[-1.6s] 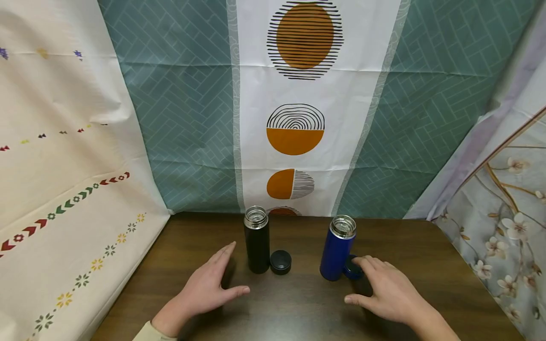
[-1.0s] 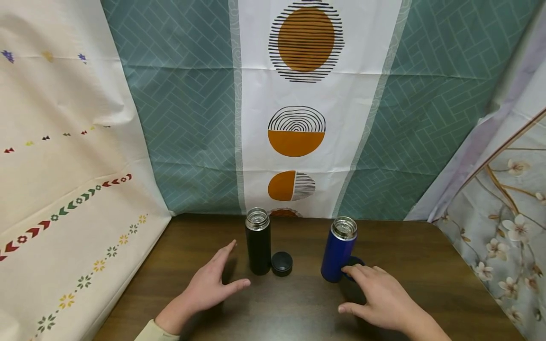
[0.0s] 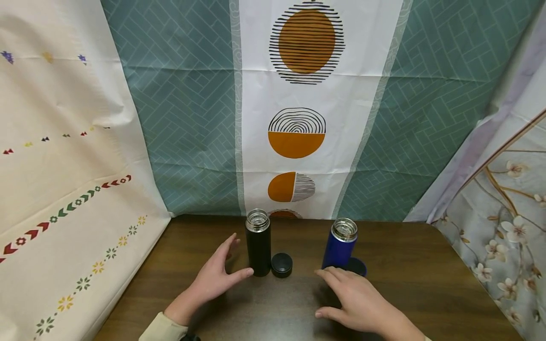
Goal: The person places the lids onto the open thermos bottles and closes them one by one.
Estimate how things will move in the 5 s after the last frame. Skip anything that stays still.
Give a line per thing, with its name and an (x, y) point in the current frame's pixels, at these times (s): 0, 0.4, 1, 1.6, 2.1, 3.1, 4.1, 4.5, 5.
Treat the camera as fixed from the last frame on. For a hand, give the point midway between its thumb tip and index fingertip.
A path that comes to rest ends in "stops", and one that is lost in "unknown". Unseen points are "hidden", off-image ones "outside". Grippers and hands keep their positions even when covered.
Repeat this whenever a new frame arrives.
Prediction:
left hand: (241, 251) (245, 246) (248, 241) (254, 237) (256, 235) (259, 241) stops
right hand: (313, 293) (301, 288) (288, 278) (280, 267) (275, 264) stops

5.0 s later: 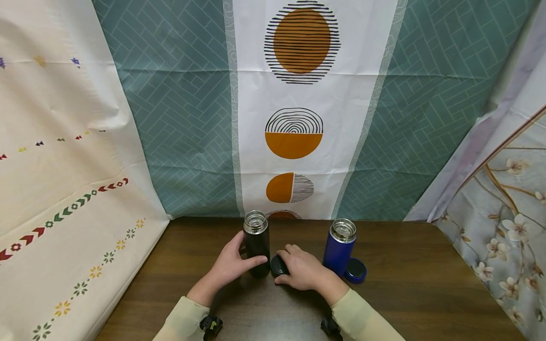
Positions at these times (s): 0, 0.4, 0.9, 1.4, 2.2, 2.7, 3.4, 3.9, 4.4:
black thermos bottle: (257, 245) (257, 246) (259, 250) (264, 261) (278, 278) (288, 285) (291, 285) stops
black thermos lid: (279, 266) (281, 268) (283, 271) (288, 278) (304, 294) (315, 300) (324, 294) (329, 282) (334, 264)
left hand: (259, 245) (258, 244) (261, 250) (266, 261) (282, 277) (292, 286) (295, 287) stops
right hand: (274, 268) (275, 269) (278, 273) (281, 280) (296, 297) (307, 301) (315, 297) (319, 287) (323, 265)

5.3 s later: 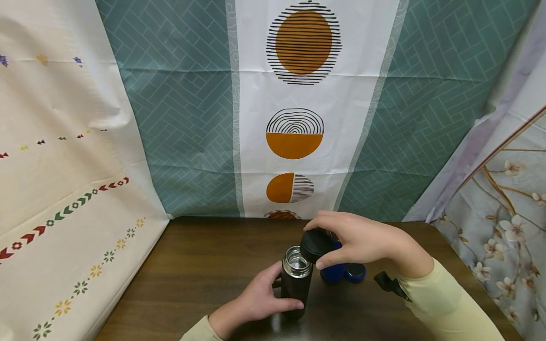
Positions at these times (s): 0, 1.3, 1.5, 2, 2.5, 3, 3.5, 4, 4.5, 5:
black thermos lid: (317, 245) (299, 254) stops
right hand: (308, 250) (290, 259) (290, 260) (290, 262) (290, 263) (290, 264) (290, 258) stops

